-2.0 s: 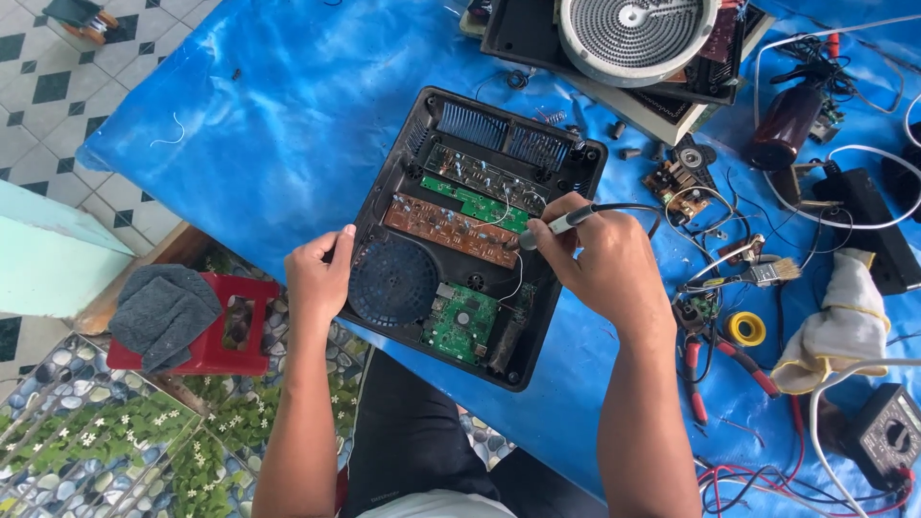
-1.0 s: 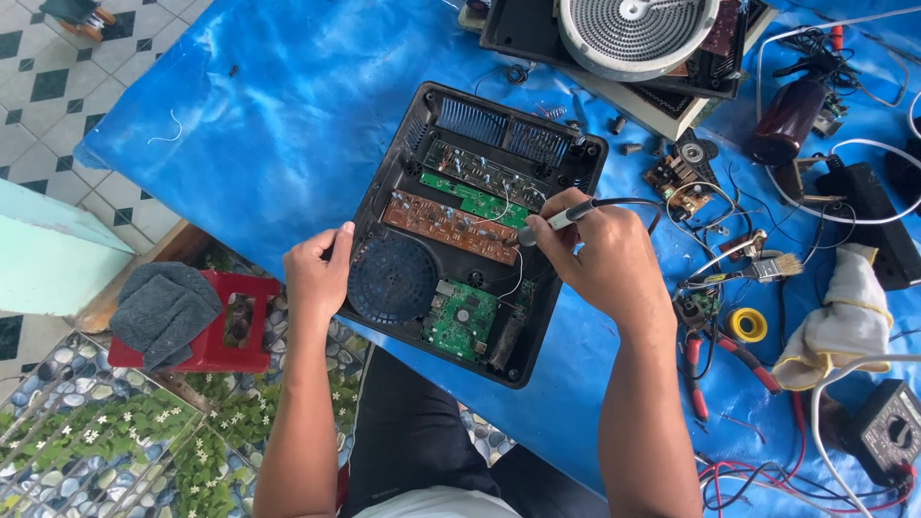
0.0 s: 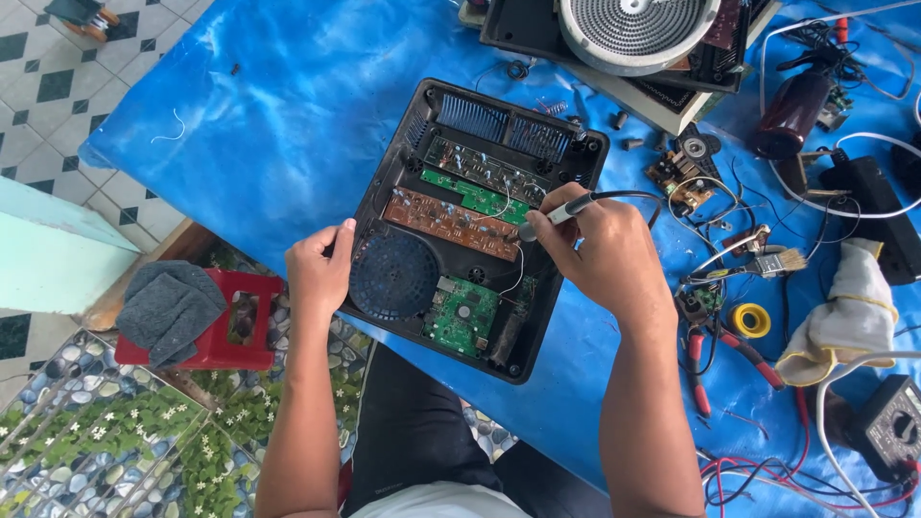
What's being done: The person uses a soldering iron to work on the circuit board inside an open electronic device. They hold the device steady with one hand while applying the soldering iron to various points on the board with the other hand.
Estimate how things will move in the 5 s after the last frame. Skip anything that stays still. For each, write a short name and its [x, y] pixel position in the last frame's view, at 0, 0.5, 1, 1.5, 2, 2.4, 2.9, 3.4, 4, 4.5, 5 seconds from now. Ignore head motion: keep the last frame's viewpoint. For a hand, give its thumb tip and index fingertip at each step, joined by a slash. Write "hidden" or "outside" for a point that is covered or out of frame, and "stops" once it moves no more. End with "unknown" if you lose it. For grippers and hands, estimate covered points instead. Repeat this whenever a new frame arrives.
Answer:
soldering iron with grey and white handle: [555, 216] [554, 218] [557, 227] [549, 252] [537, 252] [536, 256] [519, 285] [517, 296] [513, 289] [515, 282] [519, 275]
left hand: [343, 224]/[355, 236] [342, 225]/[355, 243] [341, 225]/[355, 241] [341, 226]/[356, 247] [341, 224]/[357, 249] [346, 225]/[348, 271] [342, 251]/[353, 269] [346, 268]/[354, 271] [346, 261]/[353, 297] [341, 253]/[357, 270] [345, 242]/[360, 252]
right hand: [531, 219]/[543, 217] [532, 221]/[542, 217] [531, 227]/[543, 230] [522, 259]/[528, 261] [514, 259]/[517, 260] [509, 263]/[518, 263] [504, 298]/[523, 306] [499, 308]/[504, 306] [486, 300]/[500, 303] [488, 295]/[497, 307] [492, 287]/[501, 288]

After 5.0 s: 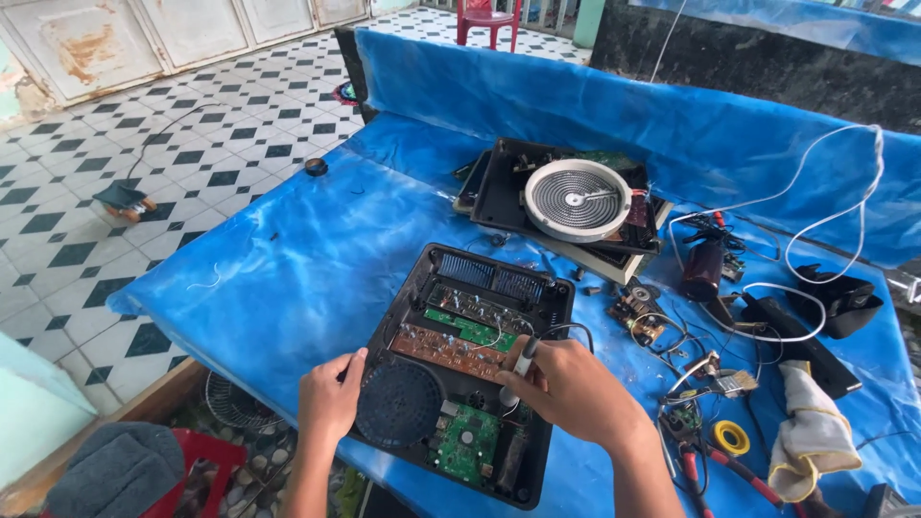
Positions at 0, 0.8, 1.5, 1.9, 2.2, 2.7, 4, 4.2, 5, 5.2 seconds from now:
left hand: [363, 353]/[372, 366] [364, 337]/[367, 338] [364, 337]/[366, 335] [364, 336]/[372, 342] [364, 336]/[374, 348] [364, 336]/[372, 341] [363, 337]/[365, 334] stops

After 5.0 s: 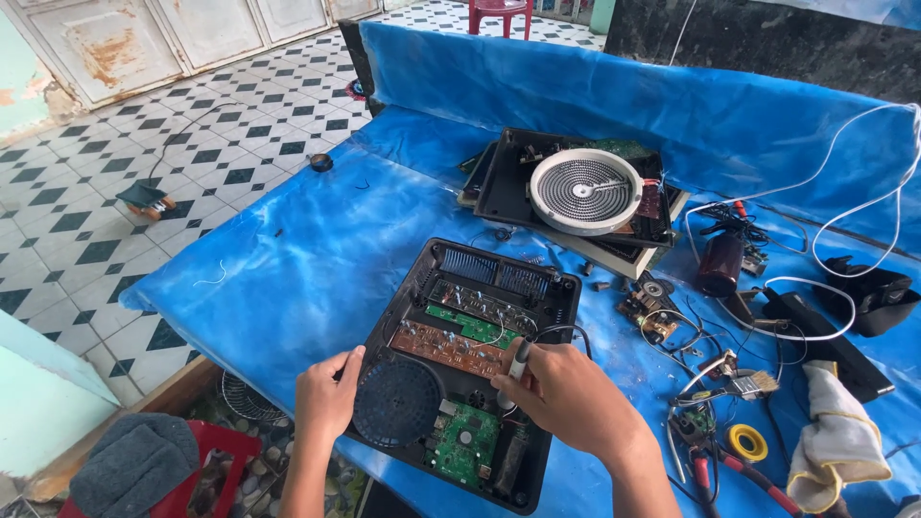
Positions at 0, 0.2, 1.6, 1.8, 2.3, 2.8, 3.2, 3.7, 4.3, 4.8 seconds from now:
left hand: [360, 351]/[361, 347] [360, 350]/[363, 348] [360, 350]/[363, 350] [360, 350]/[363, 351] [360, 350]/[362, 348] [360, 351]/[362, 348] [360, 350]/[362, 349] [360, 351]/[362, 348] [361, 350]/[371, 367] [360, 350]/[365, 352]

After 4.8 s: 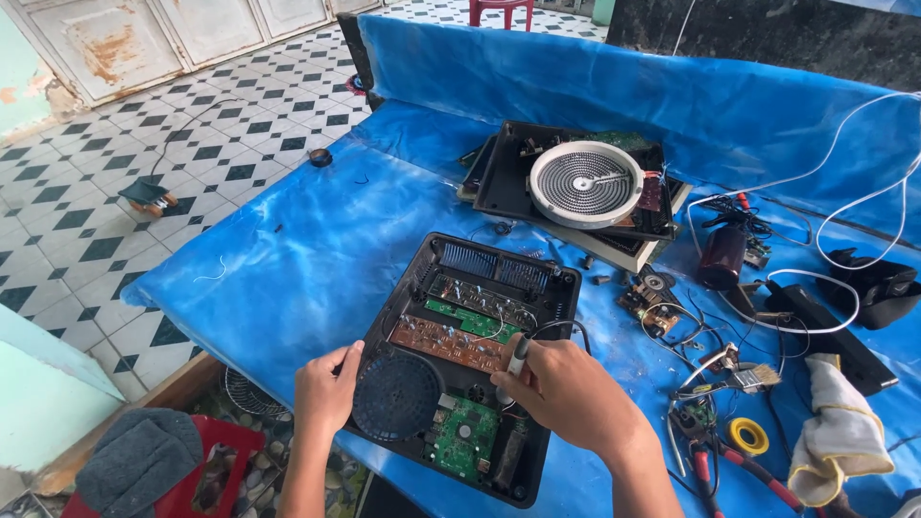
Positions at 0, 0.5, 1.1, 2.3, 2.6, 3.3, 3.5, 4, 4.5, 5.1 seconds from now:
soldering iron with grey and white handle: [515, 367] [514, 367] [515, 367] [515, 368] [515, 368] [515, 369] [516, 368] [521, 368] [536, 364] [577, 331]
left hand: [359, 345]/[364, 347] [359, 345]/[368, 355] [359, 345]/[368, 354] [359, 346]/[360, 344] [359, 346]/[361, 344] [359, 348]/[363, 347] [359, 346]/[361, 345] [360, 345]/[360, 344] [359, 345]/[362, 345] [350, 335]/[338, 378]
right hand: [496, 376]/[505, 381] [496, 376]/[505, 383] [496, 376]/[505, 384] [497, 378]/[507, 387] [497, 378]/[510, 383] [498, 377]/[509, 384] [499, 378]/[507, 384] [500, 377]/[506, 392] [514, 377]/[520, 402] [553, 345]/[560, 335]

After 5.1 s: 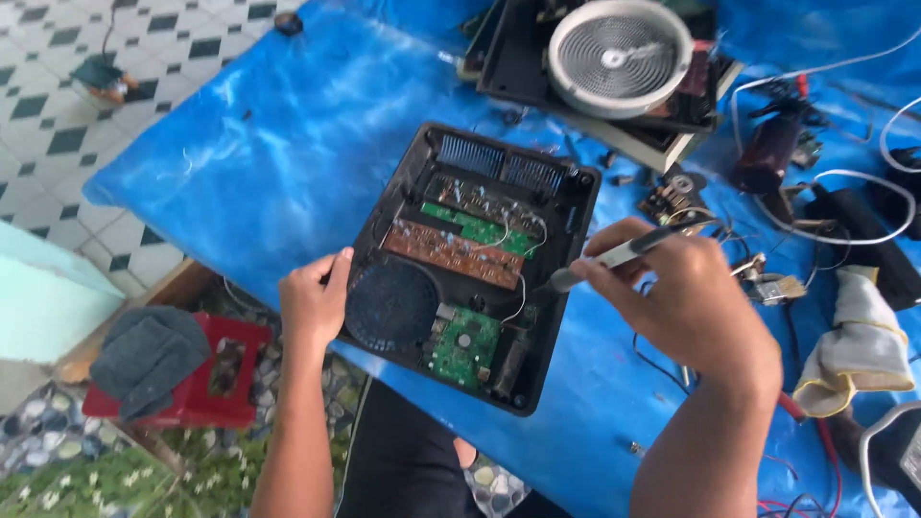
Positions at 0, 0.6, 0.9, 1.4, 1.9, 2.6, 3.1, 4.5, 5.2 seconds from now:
soldering iron with grey and white handle: [612, 258] [594, 276] [589, 286] [598, 285] [578, 283] stops
left hand: [348, 251]/[337, 296] [350, 250]/[340, 295] [351, 255]/[341, 299] [356, 262]/[348, 306] [356, 263]/[356, 301] [356, 264]/[350, 305] [356, 264]/[345, 308] [355, 265]/[365, 288] [355, 265]/[364, 284]
right hand: [582, 273]/[590, 262] [567, 292]/[575, 291] [563, 301]/[584, 327] [573, 297]/[586, 316] [554, 294]/[582, 318] [555, 293]/[584, 317] [555, 293]/[587, 324] [557, 292]/[572, 323] [558, 289]/[577, 319]

